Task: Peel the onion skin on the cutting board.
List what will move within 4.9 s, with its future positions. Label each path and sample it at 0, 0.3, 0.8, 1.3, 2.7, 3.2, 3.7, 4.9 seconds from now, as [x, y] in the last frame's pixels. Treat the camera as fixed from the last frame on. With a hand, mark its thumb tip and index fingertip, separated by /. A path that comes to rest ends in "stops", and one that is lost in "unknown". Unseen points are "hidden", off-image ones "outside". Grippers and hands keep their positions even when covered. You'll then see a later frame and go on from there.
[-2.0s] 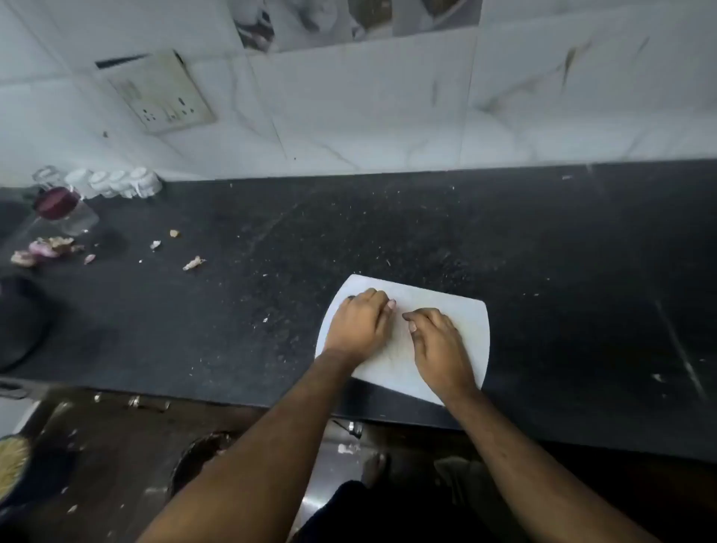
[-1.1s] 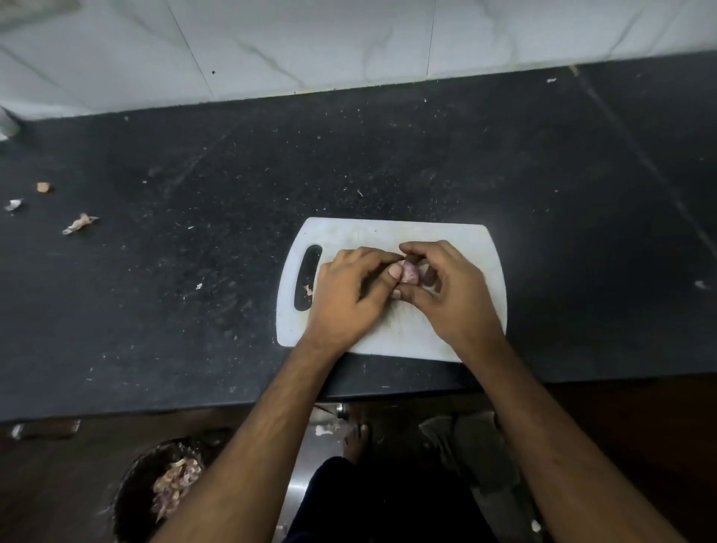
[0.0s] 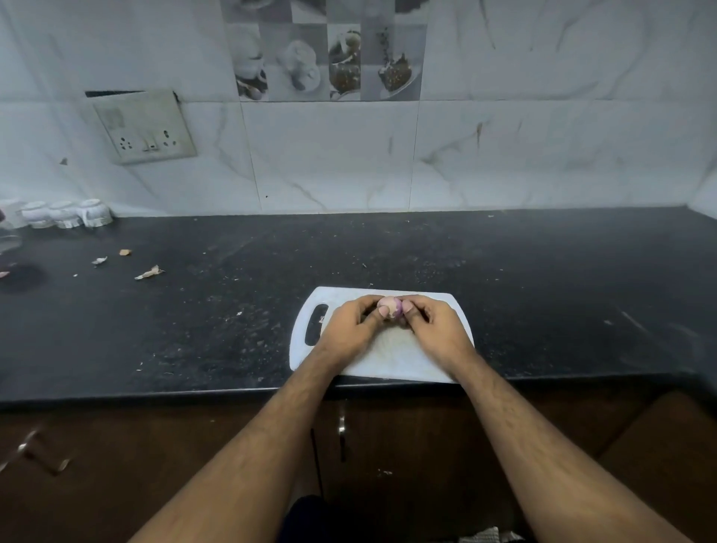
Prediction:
small red onion: [390, 307] [390, 304] [386, 303] [387, 308] [387, 324] stops
left hand: [389, 308]/[392, 304] [382, 296]/[391, 312] [395, 318]/[395, 300] [397, 312]/[397, 310] [387, 311]/[392, 316] [384, 307]/[397, 307] [378, 310]/[394, 308] [405, 327]/[400, 313]
right hand: [406, 304]/[392, 307] [389, 310]/[391, 298] [395, 306]/[391, 310] [400, 309]/[396, 309] [394, 320]/[399, 322] [406, 313]/[406, 316] [402, 299]/[405, 303] [408, 307]/[407, 312]

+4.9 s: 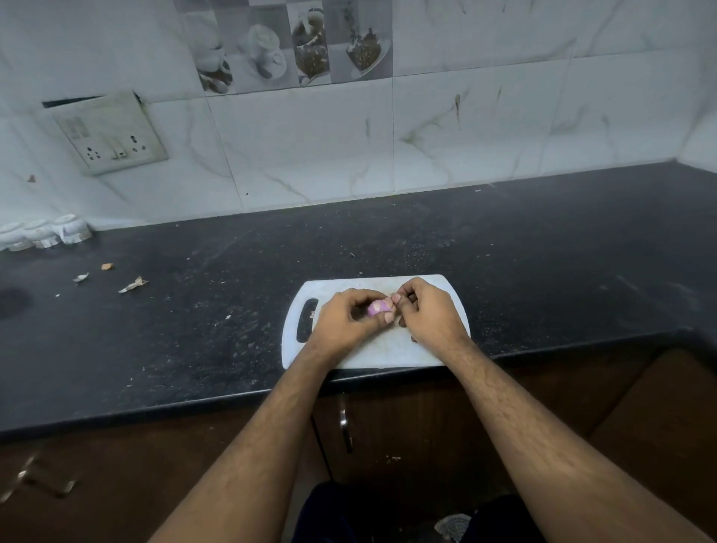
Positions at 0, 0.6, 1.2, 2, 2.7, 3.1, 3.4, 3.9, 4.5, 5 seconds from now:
papery onion skin pieces: hidden [400, 294] [405, 306] [405, 307] [402, 300] [401, 297] [397, 302] [396, 304] [395, 307] [403, 310]
left hand: [396, 314]/[390, 300] [395, 315]/[396, 304] [385, 320]/[380, 302] [372, 301]/[376, 290] [371, 303]/[377, 294] [372, 301]/[377, 295] [375, 300]/[381, 298] [371, 301]/[385, 298] [360, 299]/[376, 296] [379, 321]/[381, 297]
right hand: [398, 293]/[398, 298] [403, 295]/[392, 293] [376, 304]/[383, 300] [373, 306]/[377, 285] [387, 303]/[386, 307] [386, 297]/[384, 291] [381, 304]/[382, 301] [380, 303]/[378, 306] [371, 306]/[382, 296] [382, 314]/[388, 313]

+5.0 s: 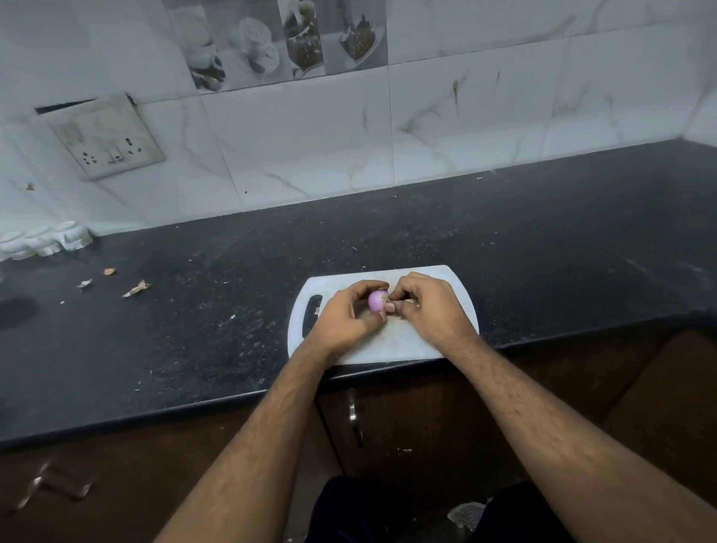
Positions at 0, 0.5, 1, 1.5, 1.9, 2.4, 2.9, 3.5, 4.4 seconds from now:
papery onion skin pieces: [409, 302] [412, 300] [415, 298] [417, 298] [411, 326] stops
left hand: [385, 314]/[386, 290] [385, 309]/[380, 286] [379, 312]/[378, 287] [391, 317]/[383, 291] [384, 313]/[382, 291] [384, 319]/[379, 298] stops
right hand: [387, 308]/[393, 306] [403, 292]/[397, 297] [394, 292]/[391, 291] [391, 292]/[390, 295] [397, 294]/[390, 293] [396, 294]/[388, 290] [389, 296]/[384, 289] [387, 296]/[384, 289] [396, 299]/[392, 299]

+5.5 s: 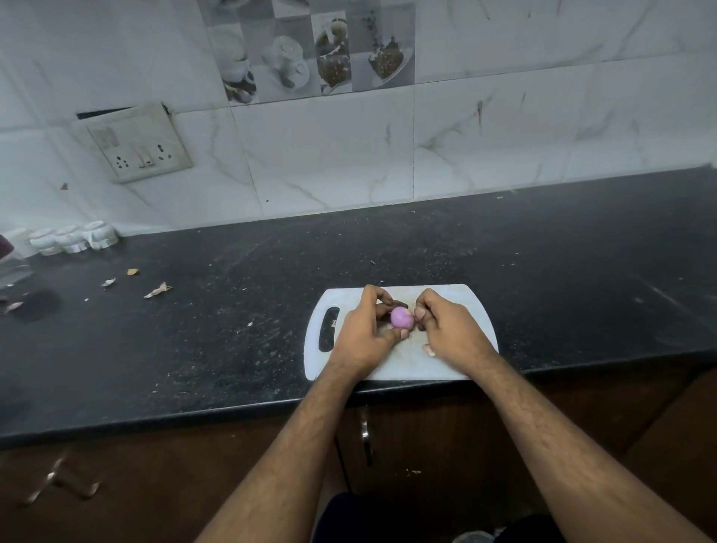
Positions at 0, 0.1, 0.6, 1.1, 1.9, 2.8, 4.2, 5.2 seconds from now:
small red onion: [401, 318] [400, 318] [402, 320] [402, 317] [397, 319] [392, 315] [384, 307] [372, 305]
papery onion skin pieces: [429, 350] [429, 350] [429, 350] [429, 350] [429, 350] [429, 350] [429, 350] [414, 339]
left hand: [407, 327]/[388, 305] [406, 327]/[389, 305] [408, 329]/[392, 305] [409, 331]/[389, 299] [414, 329]/[400, 316] [406, 326]/[390, 313] [397, 317]/[384, 306] [376, 308]/[369, 294]
right hand: [422, 310]/[420, 317] [429, 305]/[425, 312] [420, 319]/[417, 318] [409, 311]/[405, 309] [410, 321]/[411, 325] [428, 303]/[418, 302] [436, 296]/[428, 304] [406, 339]/[409, 324]

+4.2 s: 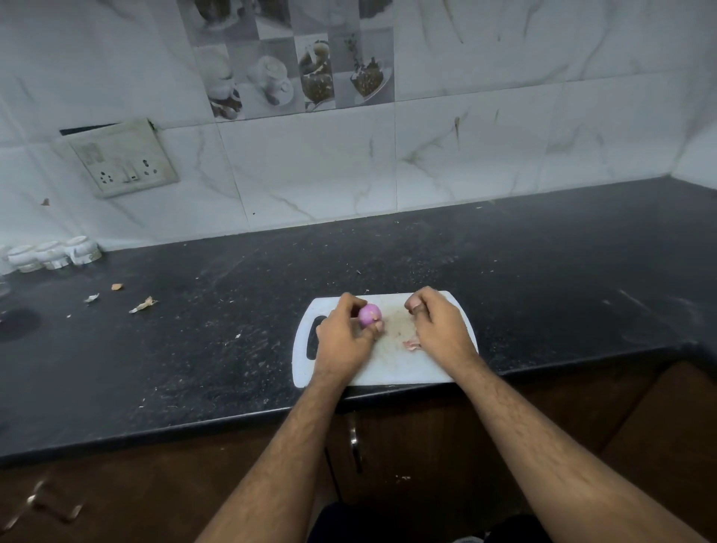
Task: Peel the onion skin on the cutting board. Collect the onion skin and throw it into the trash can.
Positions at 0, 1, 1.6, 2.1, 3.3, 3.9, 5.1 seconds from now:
papery onion skin pieces: [412, 345] [400, 343] hidden hidden [437, 328] [437, 329] [393, 359]
left hand: [383, 324]/[370, 314] [362, 316]/[355, 302] [359, 321]/[358, 300] [374, 323]/[363, 300] [396, 313]/[401, 313] [421, 338]/[418, 313] [341, 387]/[352, 394]
right hand: [419, 303]/[412, 310] [392, 345]/[395, 331] [376, 351]/[359, 341] [392, 358]/[394, 362] [439, 334]/[442, 320] [441, 332]/[443, 322] [387, 368]/[370, 356]

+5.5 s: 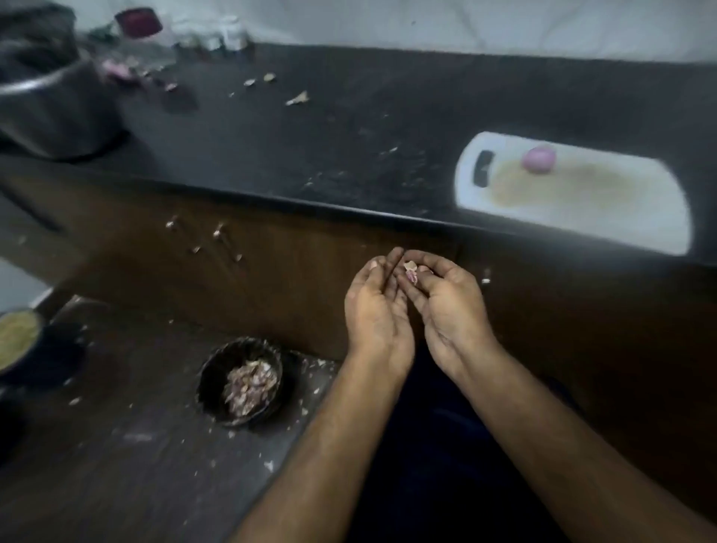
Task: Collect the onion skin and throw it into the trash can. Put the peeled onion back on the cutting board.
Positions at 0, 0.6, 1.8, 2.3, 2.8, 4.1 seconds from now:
small red onion: [539, 159] [539, 159] [539, 159] [539, 159] [539, 159] [575, 157]
papery onion skin pieces: [413, 271] [297, 328] [248, 383] stops
left hand: [381, 267]/[390, 260] [220, 333]/[229, 316] [220, 336]/[263, 313] [335, 283]/[391, 256] [447, 189]/[492, 182] [545, 119]/[549, 112]
right hand: [416, 269]/[404, 255] [247, 309]/[232, 306] unknown

